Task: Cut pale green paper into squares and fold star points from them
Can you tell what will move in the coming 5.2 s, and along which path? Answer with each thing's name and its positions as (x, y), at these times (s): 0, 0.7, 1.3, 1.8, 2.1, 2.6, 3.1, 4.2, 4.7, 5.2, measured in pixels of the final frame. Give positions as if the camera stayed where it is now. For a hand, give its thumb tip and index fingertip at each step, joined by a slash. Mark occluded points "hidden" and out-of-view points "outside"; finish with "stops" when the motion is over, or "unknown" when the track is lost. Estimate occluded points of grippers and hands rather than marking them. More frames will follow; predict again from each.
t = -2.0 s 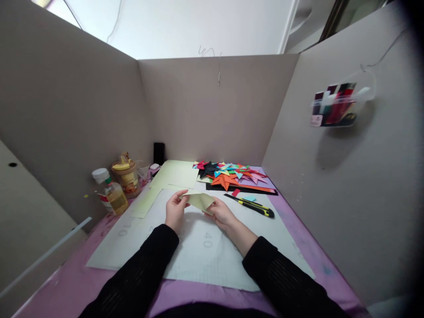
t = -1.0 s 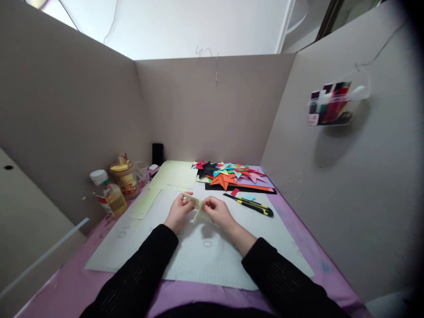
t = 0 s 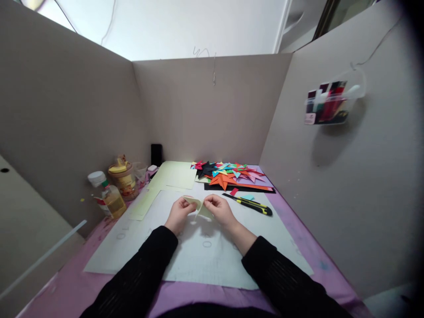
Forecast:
pale green folded paper star point: (199, 207) (200, 204) (201, 209) (202, 211) (202, 213) (203, 214) (204, 214) (201, 208) (200, 202) (196, 198)
left hand: (197, 204)/(195, 201) (194, 201)/(192, 193) (197, 207)/(200, 203) (199, 210)/(200, 206) (200, 210)/(201, 206) (200, 210)/(201, 209) (200, 210)/(201, 208) (196, 204)/(195, 204) (187, 196)/(192, 195) (188, 198)/(185, 192)

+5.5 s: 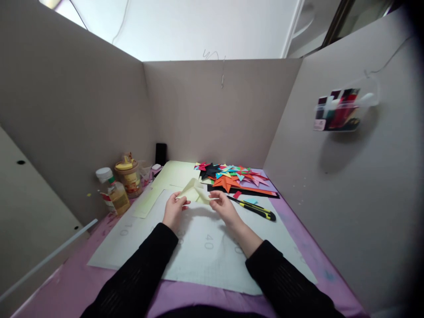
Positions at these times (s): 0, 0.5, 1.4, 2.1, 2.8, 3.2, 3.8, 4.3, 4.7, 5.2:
pale green folded paper star point: (195, 192) (202, 196) (206, 202) (204, 206) (203, 208) (201, 211) (201, 206) (198, 202) (198, 206) (204, 216)
left hand: (188, 197)/(184, 194) (196, 201)/(195, 197) (199, 202)/(200, 199) (198, 203)/(198, 204) (196, 201)/(196, 203) (196, 202)/(197, 203) (194, 200)/(194, 203) (192, 198)/(190, 200) (191, 198)/(190, 201) (198, 205)/(199, 206)
right hand: (210, 201)/(210, 195) (211, 203)/(209, 202) (212, 203)/(211, 203) (212, 207)/(211, 206) (210, 213)/(202, 203) (211, 212)/(199, 206) (213, 216)/(200, 200) (210, 206)/(206, 202) (210, 208)/(208, 207) (207, 211)/(205, 209)

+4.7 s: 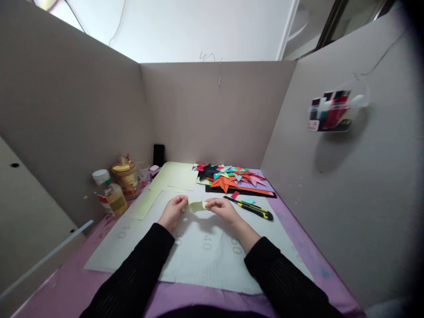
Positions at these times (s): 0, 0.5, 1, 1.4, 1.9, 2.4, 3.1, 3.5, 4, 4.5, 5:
pale green folded paper star point: (197, 207) (202, 216) (204, 223) (204, 224) (203, 219) (204, 216) (204, 218) (201, 209) (201, 207) (201, 207) (203, 203)
left hand: (190, 198)/(188, 201) (196, 205)/(197, 206) (199, 209)/(201, 211) (200, 210)/(201, 212) (199, 208)/(201, 210) (200, 207)/(201, 210) (200, 207)/(201, 210) (196, 203)/(197, 205) (196, 204)/(197, 205) (195, 203)/(196, 204) (199, 204)/(200, 204)

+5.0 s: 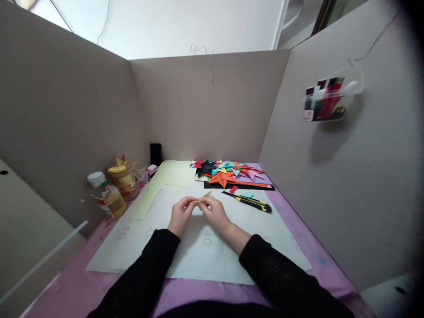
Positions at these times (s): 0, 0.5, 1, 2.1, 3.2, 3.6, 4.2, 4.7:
pale green folded paper star point: (201, 201) (200, 203) (200, 206) (196, 200) (197, 208) (189, 203) (197, 211) (206, 199)
left hand: (196, 202)/(198, 201) (196, 201)/(197, 200) (196, 202)/(197, 201) (197, 200)/(178, 186) (199, 202)/(193, 194) (185, 195)/(185, 192) (198, 204)/(192, 195) (197, 202)/(196, 198)
right hand: (200, 203)/(197, 205) (201, 200)/(200, 203) (203, 200)/(200, 196) (207, 197)/(206, 201) (202, 203)/(203, 208) (200, 209)/(202, 212) (200, 203)/(203, 204) (212, 191)/(215, 197)

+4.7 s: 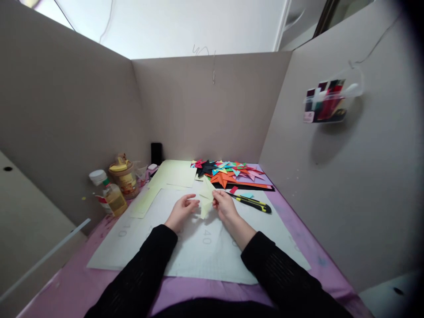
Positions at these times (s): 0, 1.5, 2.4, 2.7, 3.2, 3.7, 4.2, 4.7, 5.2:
pale green folded paper star point: (206, 198) (203, 191) (203, 191) (202, 194) (197, 204) stops
left hand: (198, 201)/(196, 197) (200, 201)/(200, 205) (206, 206)/(200, 198) (205, 209)/(201, 203) (202, 203)/(198, 198) (198, 203)/(192, 195) (200, 203)/(192, 194) (195, 198)/(192, 193) (195, 200)/(191, 192)
right hand: (213, 191)/(215, 196) (202, 202)/(203, 207) (202, 200)/(207, 206) (206, 196)/(210, 201) (201, 202)/(206, 206) (198, 206)/(203, 210) (203, 201)/(204, 204) (206, 196)/(205, 202) (202, 200)/(203, 204)

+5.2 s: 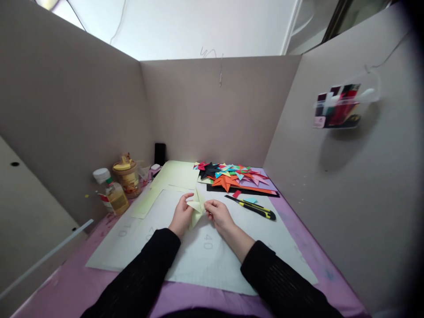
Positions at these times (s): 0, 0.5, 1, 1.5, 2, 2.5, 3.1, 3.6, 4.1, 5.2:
pale green folded paper star point: (197, 208) (195, 209) (195, 211) (204, 214) (195, 215) (183, 206) (193, 208) (197, 214) (195, 216) (167, 169)
left hand: (198, 203)/(193, 194) (194, 200)/(191, 192) (193, 199)/(190, 193) (199, 204)/(194, 193) (192, 199)/(186, 194) (177, 191)/(171, 190) (196, 201)/(191, 196) (200, 209)/(196, 200) (174, 192)/(171, 192) (183, 206)/(186, 204)
right hand: (204, 203)/(205, 207) (202, 206)/(208, 212) (201, 208)/(208, 213) (208, 201)/(212, 209) (198, 215)/(203, 219) (198, 214)/(202, 217) (198, 211)/(203, 215) (200, 203)/(203, 204) (201, 204)/(205, 208) (187, 187)/(187, 182)

